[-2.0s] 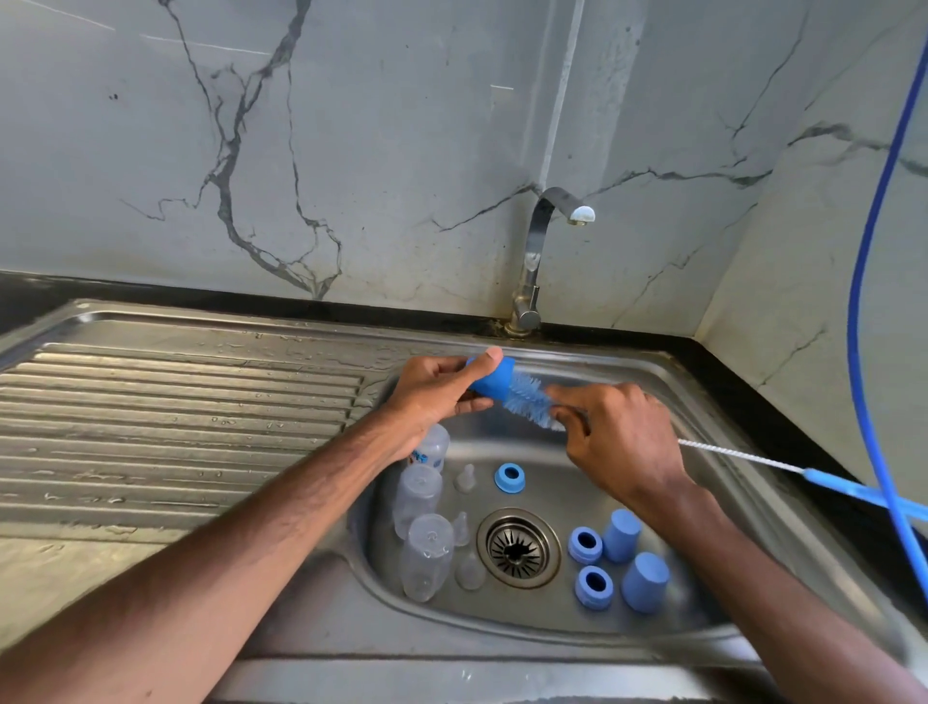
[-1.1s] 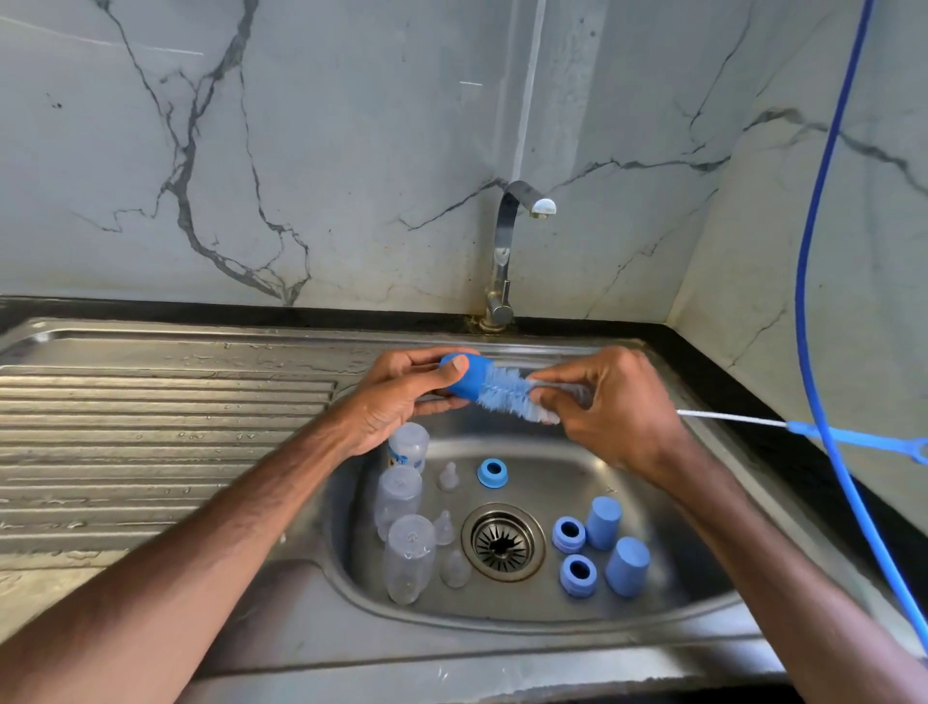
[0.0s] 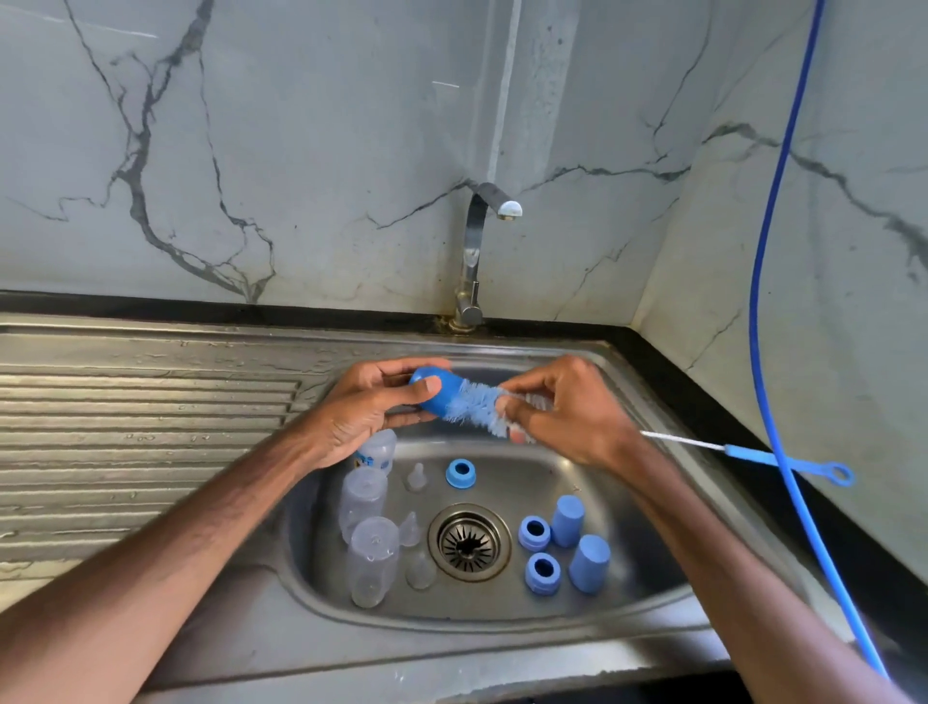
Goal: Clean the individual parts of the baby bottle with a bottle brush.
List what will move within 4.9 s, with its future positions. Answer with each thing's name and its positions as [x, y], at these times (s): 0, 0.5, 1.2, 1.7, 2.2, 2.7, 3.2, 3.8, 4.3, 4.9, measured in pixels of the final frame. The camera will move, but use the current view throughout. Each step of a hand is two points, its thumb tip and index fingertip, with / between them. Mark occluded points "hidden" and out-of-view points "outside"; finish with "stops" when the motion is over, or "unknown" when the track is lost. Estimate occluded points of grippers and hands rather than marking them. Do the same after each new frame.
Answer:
blue and white bottle brush: [487, 408] [490, 401] [512, 391] [502, 404] [520, 366] [471, 394] [467, 388] [509, 362] [507, 364] [476, 391]
dark blue bottle cap: [436, 390] [449, 372] [438, 348] [435, 356] [424, 360] [430, 349] [442, 359] [458, 372] [459, 373] [471, 365]
left hand: [436, 386]/[449, 365] [442, 369]/[456, 371] [431, 350]/[447, 350] [428, 352]/[445, 362] [426, 351]/[433, 355] [406, 349]/[451, 371] [436, 363]/[471, 384] [447, 367]/[473, 367] [469, 394]/[463, 354] [470, 415]/[460, 368]
right hand: [503, 403]/[493, 395] [501, 397]/[495, 406] [543, 424]/[503, 415] [527, 413]/[510, 413] [533, 368]/[526, 365] [485, 397]/[479, 370] [486, 393]/[478, 369] [520, 369]/[517, 353] [520, 374]/[517, 357] [497, 391]/[497, 371]

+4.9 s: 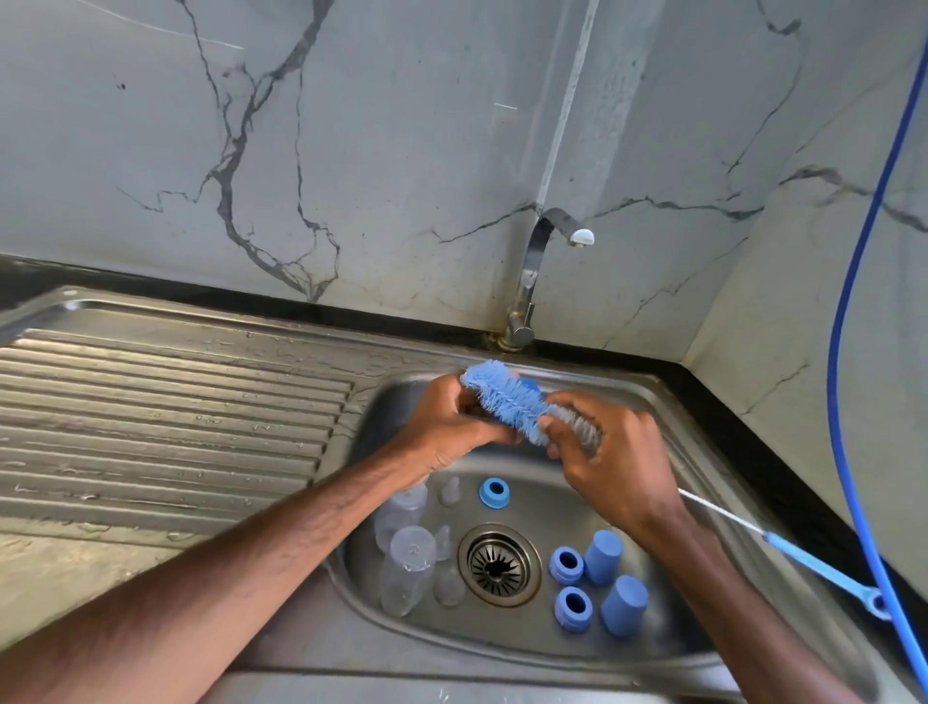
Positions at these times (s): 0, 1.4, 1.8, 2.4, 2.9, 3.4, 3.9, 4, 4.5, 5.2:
blue and white bottle brush: [529, 414] [560, 388] [549, 404] [542, 412] [565, 399] [548, 392] [566, 385] [573, 386] [554, 387] [564, 382]
dark blue bottle cap: [526, 388] [522, 399] [505, 404] [515, 421] [521, 409] [507, 398] [526, 392] [540, 397] [521, 399] [533, 405]
left hand: [521, 438]/[513, 388] [516, 397]/[525, 378] [522, 432]/[509, 381] [515, 450]/[503, 378] [509, 418]/[520, 380] [500, 385]/[518, 385] [514, 379]/[536, 389] [525, 383]/[544, 394] [514, 381]/[532, 387] [529, 391]/[540, 394]
right hand: [551, 416]/[553, 396] [578, 402]/[579, 386] [567, 413]/[564, 402] [561, 415]/[558, 405] [580, 404]/[573, 404] [562, 398]/[556, 401] [579, 393]/[575, 391] [583, 395]/[580, 396] [567, 397]/[567, 389] [577, 391]/[573, 389]

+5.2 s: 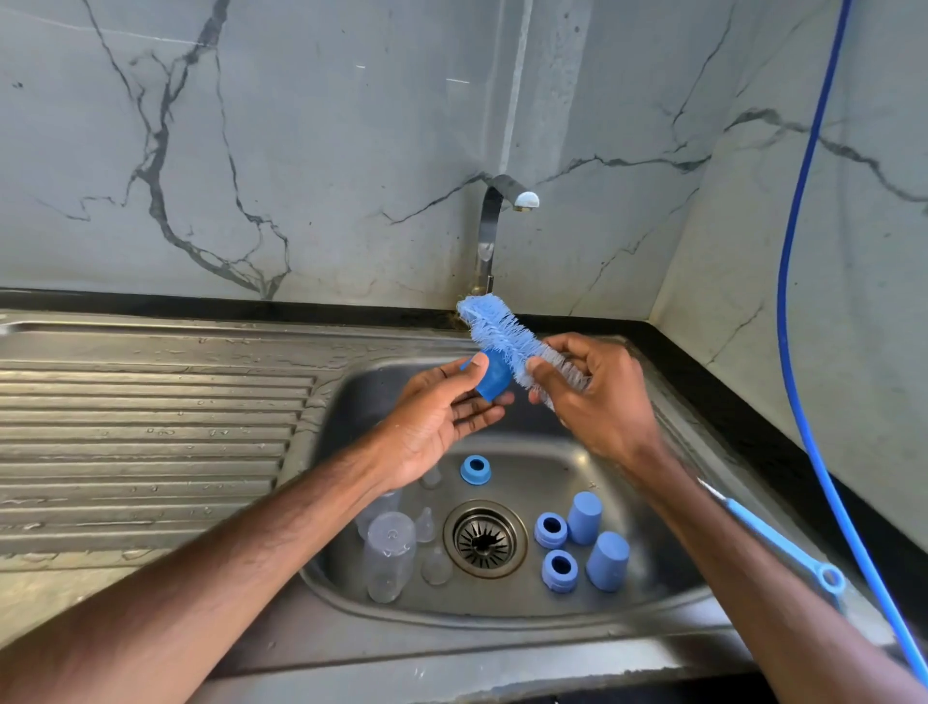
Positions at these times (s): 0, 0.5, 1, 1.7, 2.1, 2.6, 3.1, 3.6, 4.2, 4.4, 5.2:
blue and white bottle brush: [522, 350] [566, 369] [571, 385] [566, 388] [499, 404] [498, 421] [507, 418] [516, 381] [499, 395] [493, 403] [457, 380]
dark blue bottle cap: [493, 376] [500, 427] [555, 453] [552, 471] stops
small clear baby bottle: [377, 509] [377, 509] [377, 509] [377, 509] [377, 509] [378, 493] [382, 448] [419, 359] [400, 360] [417, 368] [411, 366]
left hand: [487, 363]/[501, 365] [516, 441]/[517, 414] [558, 468]/[555, 438] [536, 462]/[535, 424] [414, 453]/[413, 440] [405, 506]/[397, 457] [392, 457]/[398, 416] [398, 321]/[402, 347] [385, 324]/[397, 352] [409, 326]/[416, 361] [400, 328]/[407, 364]
right hand: [535, 357]/[531, 355] [574, 374]/[576, 377] [580, 393]/[584, 403] [569, 393]/[575, 398] [511, 413]/[513, 406] [510, 425]/[512, 420] [519, 423]/[517, 411] [548, 414]/[525, 360] [537, 416]/[521, 378] [527, 422]/[508, 382] [516, 414]/[510, 367]

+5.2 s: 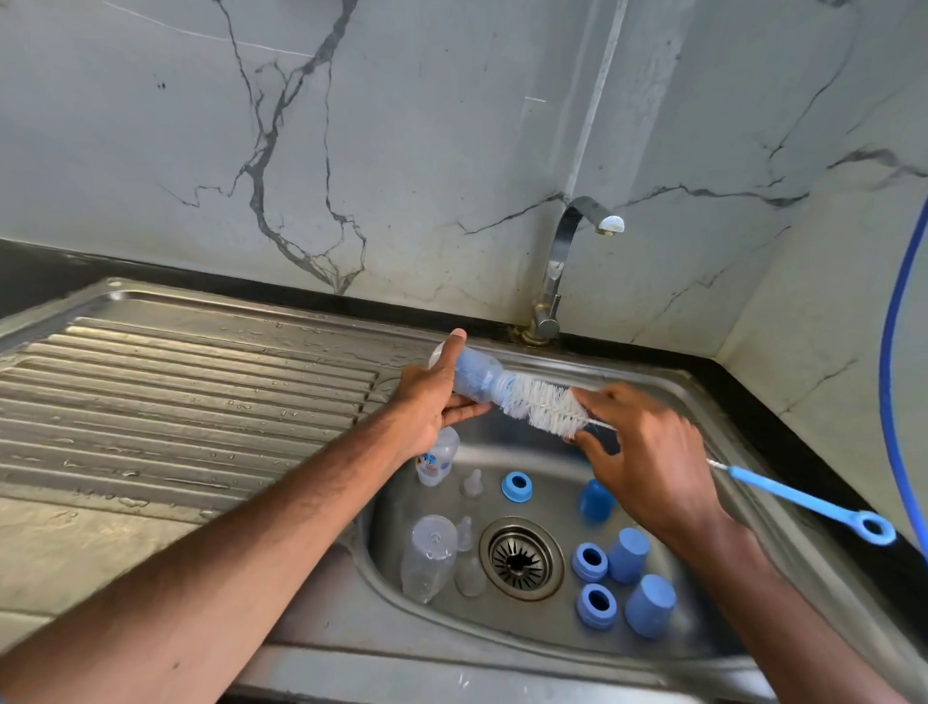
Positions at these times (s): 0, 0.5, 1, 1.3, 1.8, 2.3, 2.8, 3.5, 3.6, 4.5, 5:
blue and white bottle brush: [519, 395] [542, 401] [550, 397] [546, 402] [561, 407] [560, 397] [573, 389] [584, 410] [583, 410] [602, 401] [590, 386]
small clear baby bottle: [474, 375] [503, 369] [511, 360] [504, 364] [516, 373] [520, 355] [528, 346] [514, 370] [513, 375] [507, 361] [535, 363]
left hand: [467, 336]/[468, 372] [498, 331]/[498, 356] [487, 321]/[507, 334] [485, 323]/[500, 344] [501, 329]/[513, 348] [489, 322]/[510, 332] [498, 317]/[515, 323] [500, 335]/[510, 356] [503, 337]/[500, 367] [491, 329]/[502, 343] [505, 339]/[514, 329]
right hand: [576, 438]/[576, 389] [594, 421]/[591, 484] [596, 423]/[576, 428] [580, 396]/[585, 423] [595, 403]/[588, 437] [594, 424]/[570, 417] [597, 394]/[580, 400] [614, 423]/[605, 391] [611, 420]/[605, 389] [637, 415]/[625, 394] [613, 398]/[606, 390]

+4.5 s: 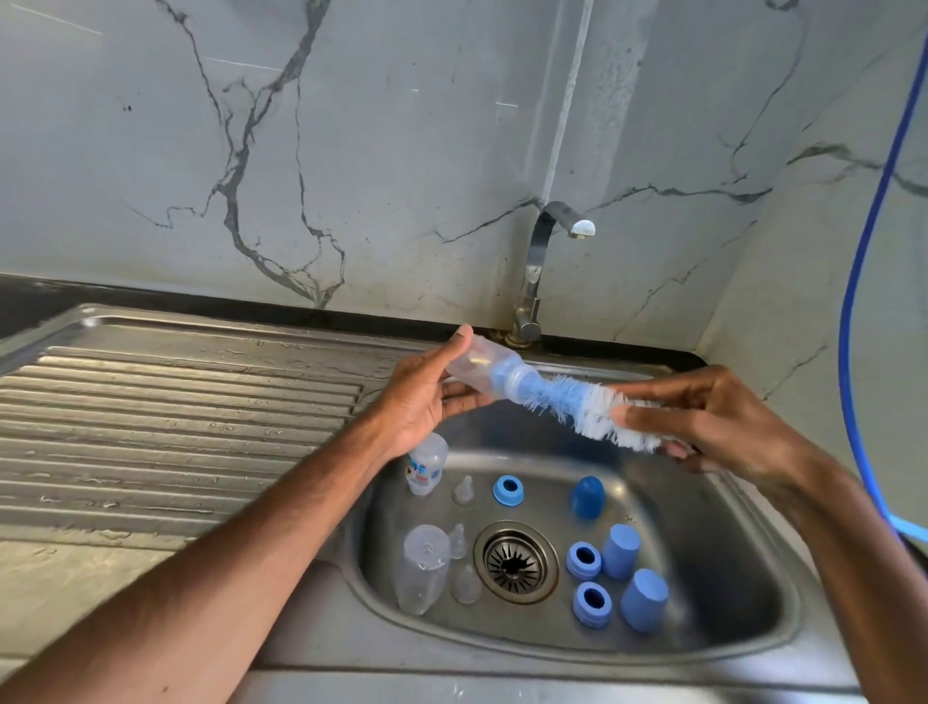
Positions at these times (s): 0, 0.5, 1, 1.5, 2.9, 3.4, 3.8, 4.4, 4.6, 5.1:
blue and white bottle brush: [583, 402] [571, 387] [578, 392] [590, 385] [565, 384] [505, 381] [486, 390] [543, 396] [528, 394] [547, 395]
small clear baby bottle: [489, 367] [516, 368] [505, 364] [493, 366] [499, 377] [455, 368] [433, 367] [489, 380] [469, 370] [453, 356]
left hand: [471, 337]/[484, 350] [486, 346]/[495, 335] [477, 345]/[483, 338] [468, 346]/[479, 350] [473, 352]/[475, 358] [437, 328]/[440, 347] [419, 324]/[419, 344] [469, 351]/[471, 365] [451, 347]/[450, 356] [436, 335]/[434, 344]
right hand: [616, 414]/[605, 394] [593, 398]/[586, 391] [600, 400]/[601, 382] [615, 387]/[624, 357] [597, 392]/[583, 377] [544, 388]/[538, 377] [524, 401]/[506, 382] [549, 391]/[562, 382] [543, 395]/[552, 386] [565, 392]/[571, 381]

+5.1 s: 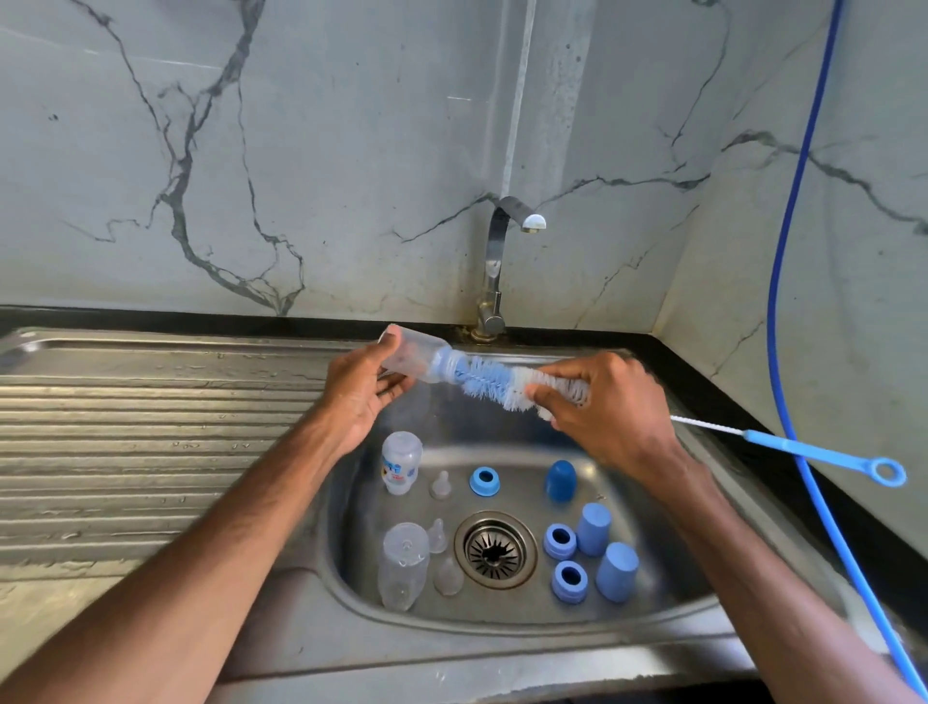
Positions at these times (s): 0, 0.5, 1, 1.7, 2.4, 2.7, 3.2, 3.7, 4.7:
blue and white bottle brush: [512, 386] [516, 347] [492, 388] [501, 390] [506, 396] [514, 386] [505, 414] [527, 377] [528, 381]
small clear baby bottle: [419, 356] [423, 366] [434, 396] [437, 395] [443, 392] stops
left hand: [401, 336]/[400, 344] [399, 327]/[431, 349] [425, 358]/[455, 368] [435, 340]/[468, 371] [440, 362]/[469, 378] [455, 353]/[479, 385] [435, 348]/[471, 378] [454, 340]/[480, 380] [452, 338]/[480, 375]
right hand: [528, 383]/[534, 371] [540, 363]/[549, 351] [519, 403]/[484, 365] [525, 399]/[502, 363] [534, 408]/[511, 378] [539, 401]/[518, 366] [533, 419]/[508, 384] [550, 389]/[529, 355] [550, 393]/[533, 358]

